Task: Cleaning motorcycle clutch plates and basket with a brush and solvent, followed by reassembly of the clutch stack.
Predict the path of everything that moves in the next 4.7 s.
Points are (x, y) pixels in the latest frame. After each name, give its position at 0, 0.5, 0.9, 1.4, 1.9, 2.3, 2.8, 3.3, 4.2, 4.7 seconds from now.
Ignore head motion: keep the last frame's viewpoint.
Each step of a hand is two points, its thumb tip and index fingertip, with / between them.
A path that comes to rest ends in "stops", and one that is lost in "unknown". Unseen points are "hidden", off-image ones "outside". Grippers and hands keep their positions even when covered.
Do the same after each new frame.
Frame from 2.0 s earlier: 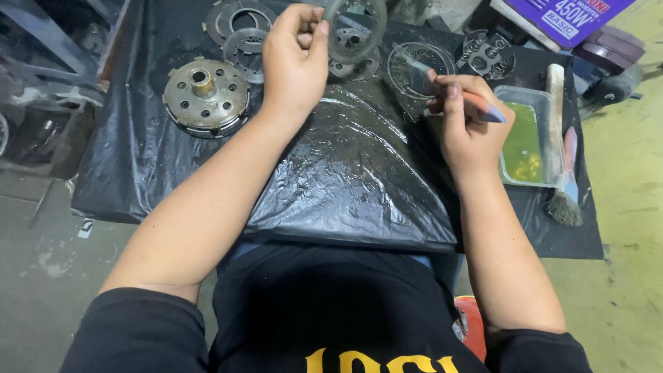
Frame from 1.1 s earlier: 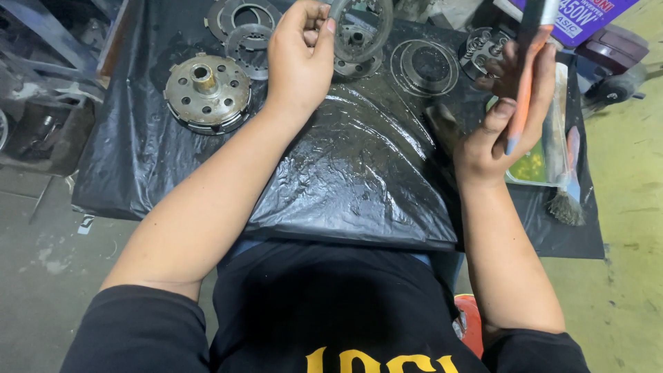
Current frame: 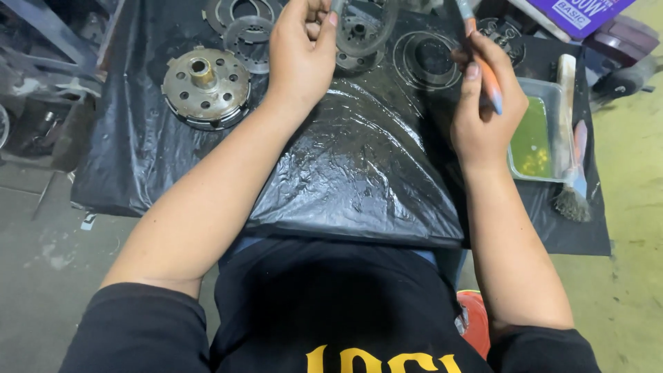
steel clutch plate ring: (365, 17) (375, 11) (384, 22) (389, 25) (378, 12) (382, 21) (381, 22) (411, 53) (405, 63) (396, 55)
orange-handled paintbrush: (474, 41) (421, 70) (424, 72) (419, 73) (451, 66) (504, 36) (481, 38) (467, 45) (447, 58) (459, 52)
left hand: (330, 16)/(330, 14) (342, 24)/(343, 13) (353, 32)/(354, 24) (355, 36)/(359, 29) (346, 25)/(348, 16) (348, 28)/(350, 20) (347, 29)/(351, 21) (374, 50)/(379, 40) (401, 97)/(406, 19) (399, 97)/(392, 14)
right hand: (476, 66)/(474, 38) (439, 95)/(428, 77) (443, 100)/(429, 70) (442, 95)/(425, 69) (467, 72)/(451, 65) (488, 84)/(502, 47) (477, 65)/(477, 39) (442, 76)/(450, 67) (431, 83)/(439, 88) (454, 70)/(446, 65)

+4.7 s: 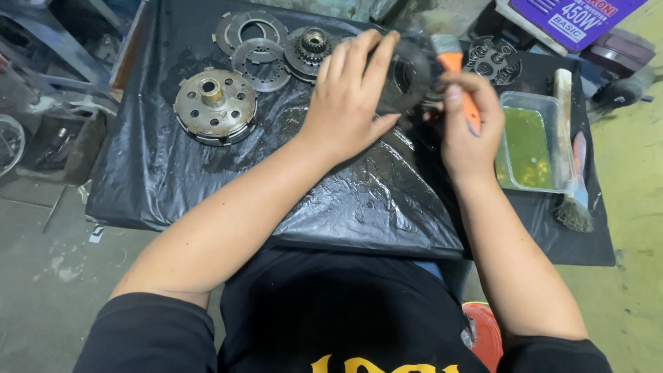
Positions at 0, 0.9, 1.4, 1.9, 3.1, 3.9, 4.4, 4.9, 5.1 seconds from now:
steel clutch plate ring: (396, 74) (363, 67) stops
orange-handled paintbrush: (455, 70) (468, 79) (455, 79) (456, 72) (431, 91) (421, 112) (410, 109) (438, 94) (437, 90)
left hand: (399, 112)/(391, 36) (369, 102)/(369, 30) (372, 107)/(370, 33) (372, 108)/(371, 35) (367, 108)/(371, 36) (357, 107)/(374, 35) (360, 109)/(374, 35) (367, 109)/(376, 37) (366, 109)/(375, 37)
right hand: (451, 87)/(443, 83) (478, 91)/(475, 83) (461, 97)/(458, 83) (461, 92)/(458, 79) (441, 104)/(434, 97) (433, 117)/(423, 115) (421, 119)/(412, 115) (453, 104)/(446, 94) (449, 100)/(443, 90)

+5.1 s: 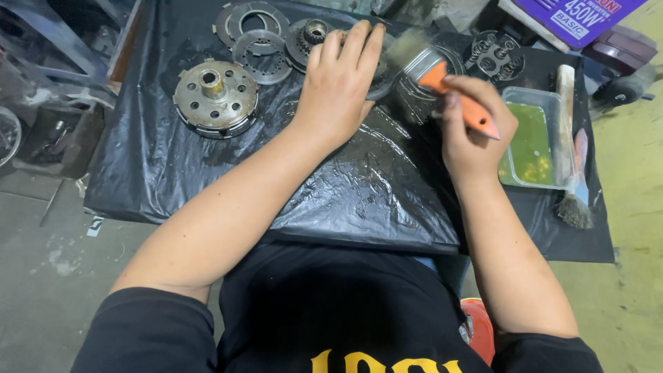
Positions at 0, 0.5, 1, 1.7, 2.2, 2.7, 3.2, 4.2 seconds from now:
steel clutch plate ring: (367, 64) (368, 66) (372, 62) (374, 48) (372, 57) (377, 67) (376, 63) (377, 53)
orange-handled paintbrush: (440, 83) (435, 90) (514, 58) (475, 74) (450, 87) (468, 65) (455, 70) (497, 58)
left hand: (367, 103)/(378, 29) (370, 105)/(379, 30) (375, 102)/(378, 24) (360, 46)/(389, 45) (348, 33)/(392, 46) (369, 64)/(392, 71) (368, 67)/(388, 46) (370, 67)/(387, 32)
right hand: (453, 93)/(447, 83) (445, 104)/(439, 96) (503, 98)/(518, 67) (514, 87)/(498, 76) (486, 105)/(468, 87) (500, 80)/(486, 66) (480, 79)/(466, 70) (525, 77)/(516, 66)

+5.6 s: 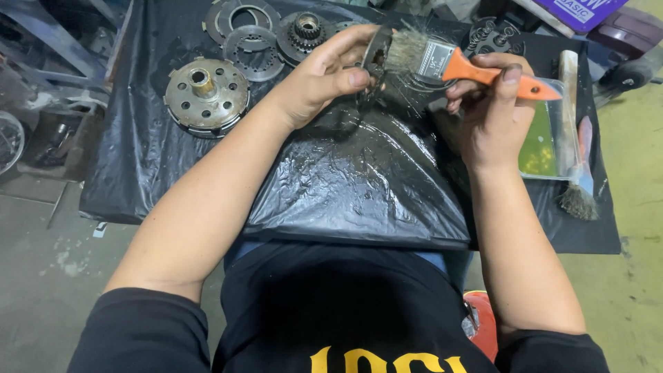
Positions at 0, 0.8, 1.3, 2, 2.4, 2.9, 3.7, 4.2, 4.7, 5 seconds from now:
steel clutch plate ring: (374, 69) (364, 45) (361, 48) (361, 53) (368, 58) (373, 68) (362, 58) (365, 62) (369, 57) (373, 60)
orange-handled paintbrush: (466, 69) (445, 96) (466, 71) (464, 80) (447, 95) (464, 67) (465, 71) (476, 59) (479, 66) (495, 58)
left hand: (366, 76)/(386, 34) (356, 56)/(373, 10) (344, 52)/(379, 13) (341, 52)/(381, 19) (357, 69)/(382, 26) (367, 80)/(388, 36) (342, 50)/(386, 33) (345, 51)/(390, 37) (359, 61)/(385, 36) (395, 100)/(385, 18)
right hand: (512, 71)/(482, 65) (487, 88)/(456, 88) (514, 73)/(485, 70) (516, 79)/(480, 75) (496, 85)/(457, 87) (516, 71)/(482, 63) (513, 69)/(483, 67) (523, 68)/(495, 58) (530, 68)/(497, 64) (543, 67)/(511, 57)

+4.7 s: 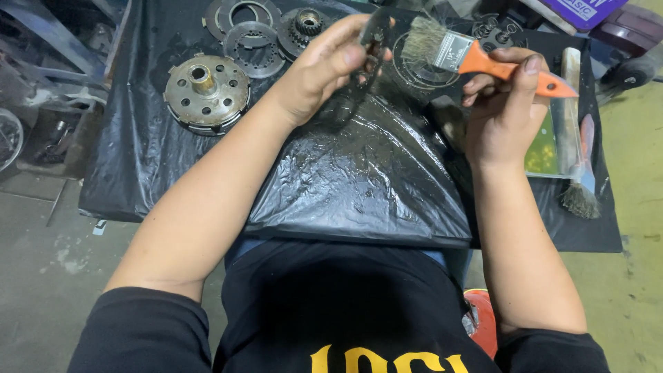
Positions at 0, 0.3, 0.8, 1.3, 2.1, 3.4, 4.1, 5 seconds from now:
steel clutch plate ring: (372, 53) (375, 56) (371, 59) (375, 70) (378, 59) (370, 51) (381, 60) (375, 59)
orange-handled paintbrush: (483, 62) (498, 54) (477, 64) (470, 48) (477, 60) (471, 72) (483, 62) (565, 50)
left hand: (361, 57)/(387, 31) (397, 97)/(387, 14) (385, 101)/(380, 10) (387, 113)/(388, 20) (383, 99)/(396, 21) (384, 87)/(384, 10) (387, 102)/(395, 26) (389, 97)/(386, 22)
right hand: (534, 65)/(501, 60) (547, 63)/(515, 53) (525, 67)/(496, 65) (496, 64)/(485, 48) (520, 80)/(497, 61) (510, 73)/(486, 72) (501, 75)/(488, 62) (596, 51)/(597, 46)

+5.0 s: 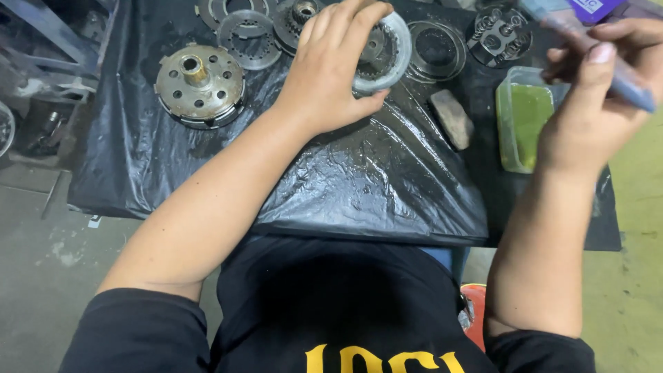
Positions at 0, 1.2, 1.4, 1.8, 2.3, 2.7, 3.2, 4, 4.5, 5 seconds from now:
steel clutch plate ring: (375, 51) (382, 54) (382, 53) (381, 55) (394, 64) (444, 25) (402, 59) (377, 79) (388, 77) (385, 81)
orange-handled paintbrush: (580, 44) (578, 94) (575, 103) (567, 108) stops
left hand: (388, 91)/(386, 12) (394, 96)/(391, 14) (395, 96)/(391, 12) (393, 99)/(392, 16) (398, 105)/(406, 33) (387, 61)/outside (380, 58)/(379, 4) (392, 68)/(373, 63) (380, 60)/(391, 50) (380, 54)/(385, 55)
right hand: (605, 45)/(605, 39) (632, 81)/(646, 81) (612, 97)/(633, 105) (610, 75)/(630, 81) (423, 85)/(424, 75) (487, 26)/(495, 26) (436, 58)/(435, 62) (409, 78)/(411, 78) (419, 72)/(420, 75) (414, 77)/(414, 77)

